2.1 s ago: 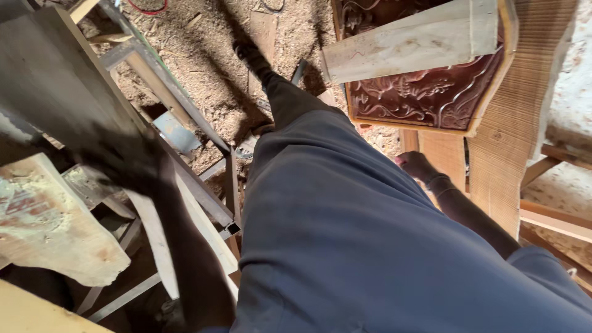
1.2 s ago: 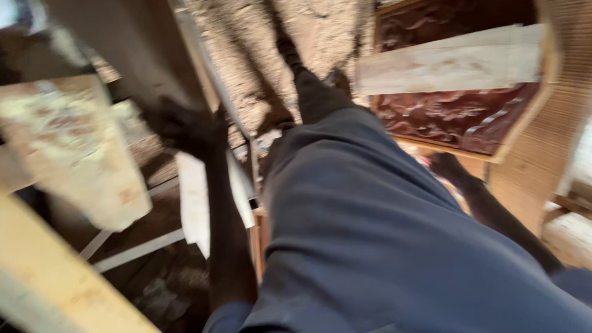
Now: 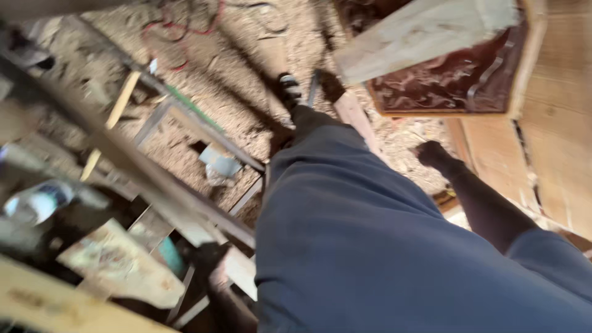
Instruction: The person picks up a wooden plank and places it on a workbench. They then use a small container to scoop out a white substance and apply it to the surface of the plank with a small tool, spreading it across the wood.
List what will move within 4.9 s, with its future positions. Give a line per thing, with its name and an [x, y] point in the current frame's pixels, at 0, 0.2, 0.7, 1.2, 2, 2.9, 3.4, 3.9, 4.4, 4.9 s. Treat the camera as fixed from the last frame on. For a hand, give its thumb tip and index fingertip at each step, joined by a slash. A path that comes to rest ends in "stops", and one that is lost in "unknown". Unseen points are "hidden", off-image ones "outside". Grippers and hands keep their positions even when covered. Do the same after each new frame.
curved wooden plank with tenon: [130, 166] [171, 148] [248, 99] [325, 73] [436, 44] outside outside outside outside outside
red putty scraper: [415, 150] [412, 139] [430, 66] outside hidden outside outside outside [375, 116] [340, 180]
left hand: [234, 238]/[186, 229] [251, 240]/[210, 219] [269, 243]/[258, 204] [276, 187]/[268, 157] [315, 28]/[343, 2] outside outside outside outside outside
right hand: [416, 157]/[413, 154] [407, 144]/[405, 141] outside outside outside outside outside [543, 16]/[529, 16] [428, 160]/[422, 156] [339, 182]/[337, 186]

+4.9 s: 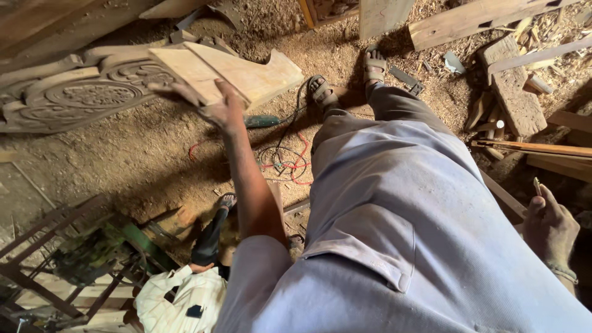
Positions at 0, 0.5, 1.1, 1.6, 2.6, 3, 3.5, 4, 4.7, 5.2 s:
curved wooden plank with tenon: [231, 79] [215, 67] [222, 58] [225, 29] [214, 3] stops
straight pale wooden plank: [384, 16] [384, 16] [384, 16] [384, 16] outside outside [395, 57] [377, 73] [395, 33] [369, 34]
red putty scraper: [537, 188] [519, 188] [520, 170] [526, 186] [535, 216] [527, 233] [570, 198] outside [574, 190] [517, 216]
left hand: [218, 82]/[193, 84] [198, 76]/[180, 71] [172, 59]/[155, 49] outside outside outside [408, 103]/[414, 100] [391, 130]/[395, 127] [387, 54]/[377, 45] [332, 25]/[313, 32]
right hand: [539, 197]/[541, 190] [521, 203]/[524, 197] [523, 180]/[524, 175] [512, 205]/[515, 197] [527, 221]/[532, 213] [525, 236]/[526, 229] [568, 203]/[569, 195] outside [570, 192]/[571, 187] [516, 221]/[516, 214]

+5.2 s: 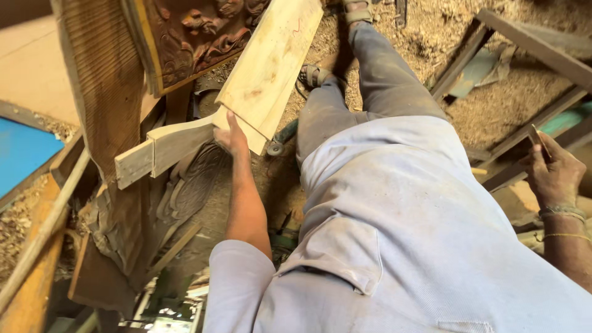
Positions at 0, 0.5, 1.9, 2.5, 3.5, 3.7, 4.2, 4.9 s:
straight pale wooden plank: [271, 69] [281, 73] [304, 97] [407, 227] outside outside outside [589, 295]
red putty scraper: [538, 142] [534, 135] [438, 227] [443, 215] outside outside outside outside
left hand: [231, 111]/[227, 120] [242, 122]/[244, 140] [289, 123]/[284, 115] [373, 261]/[379, 260] outside outside outside outside
right hand: [537, 149]/[538, 138] [532, 142]/[532, 129] [436, 227]/[450, 219] [431, 217]/[457, 213] outside outside outside outside

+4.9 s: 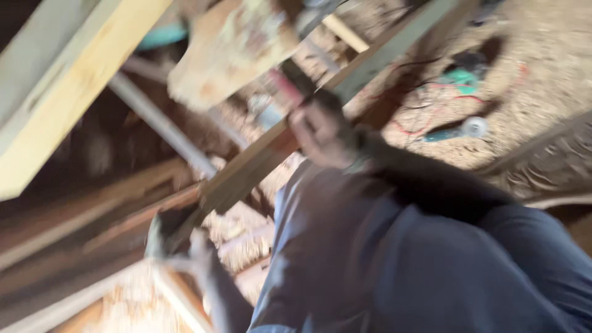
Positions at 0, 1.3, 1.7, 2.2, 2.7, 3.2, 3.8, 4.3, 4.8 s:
straight pale wooden plank: [296, 130] [328, 135] [325, 122] [332, 98] [335, 91] [334, 82] stops
red putty scraper: [287, 88] hidden [491, 3] outside outside outside outside outside outside
white glue jar: outside outside outside outside outside outside outside outside [282, 47]
left hand: [198, 219]/[168, 215] [210, 234]/[196, 221] [212, 223]/[204, 199] [241, 202]/[235, 184] [263, 188]/[258, 187] [266, 181]/[254, 183] [260, 187]/[226, 207] [256, 189]/[222, 207] [258, 110]/[246, 99]
right hand: [303, 106]/[293, 86] [455, 37]/[466, 40] [491, 10]/[487, 17] outside outside outside outside outside [301, 18]/outside

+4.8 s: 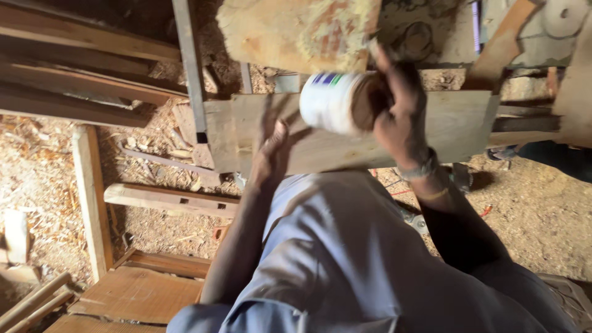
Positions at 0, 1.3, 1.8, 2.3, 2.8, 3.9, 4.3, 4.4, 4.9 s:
red putty scraper: [376, 51] [215, 174] [224, 173] [242, 161] [256, 128] [336, 28] [340, 54] [343, 55] [386, 49]
white glue jar: [339, 103] [215, 161] [212, 161] [215, 155] [214, 123] [203, 154] [211, 160] [213, 157] [274, 185]
left hand: [275, 127]/[274, 96] [165, 175]/[185, 117] [170, 176]/[175, 123] [187, 167]/[179, 117] [172, 139]/[187, 95] [162, 168]/[182, 133] [170, 173]/[188, 139] [172, 170]/[190, 135] [247, 181]/[273, 144]
right hand: [376, 82]/[378, 44] [227, 188]/[226, 169] [231, 186]/[226, 167] [248, 168]/[243, 166] [275, 128]/[280, 134] [345, 45]/[341, 45] [344, 73]/[347, 72] [349, 72]/[351, 76] [397, 64]/[395, 59]

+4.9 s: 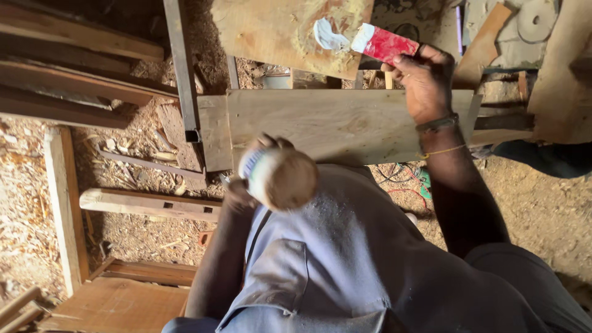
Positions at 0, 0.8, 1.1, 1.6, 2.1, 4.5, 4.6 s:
red putty scraper: [385, 44] [501, 106] [502, 133] [478, 130] [385, 31] [333, 24] [333, 33]
white glue jar: [278, 178] [384, 103] [436, 33] [428, 26] stops
left hand: [251, 173]/[275, 137] [387, 134]/[385, 60] [441, 61]/[436, 6] [411, 69]/[420, 24] [237, 49]/[202, 17] unknown
right hand: [396, 58]/[393, 53] [501, 118]/[516, 107] [513, 145]/[520, 140] [479, 137]/[485, 126] [389, 34]/[388, 22] [346, 29]/[331, 19] [347, 40]/[333, 36]

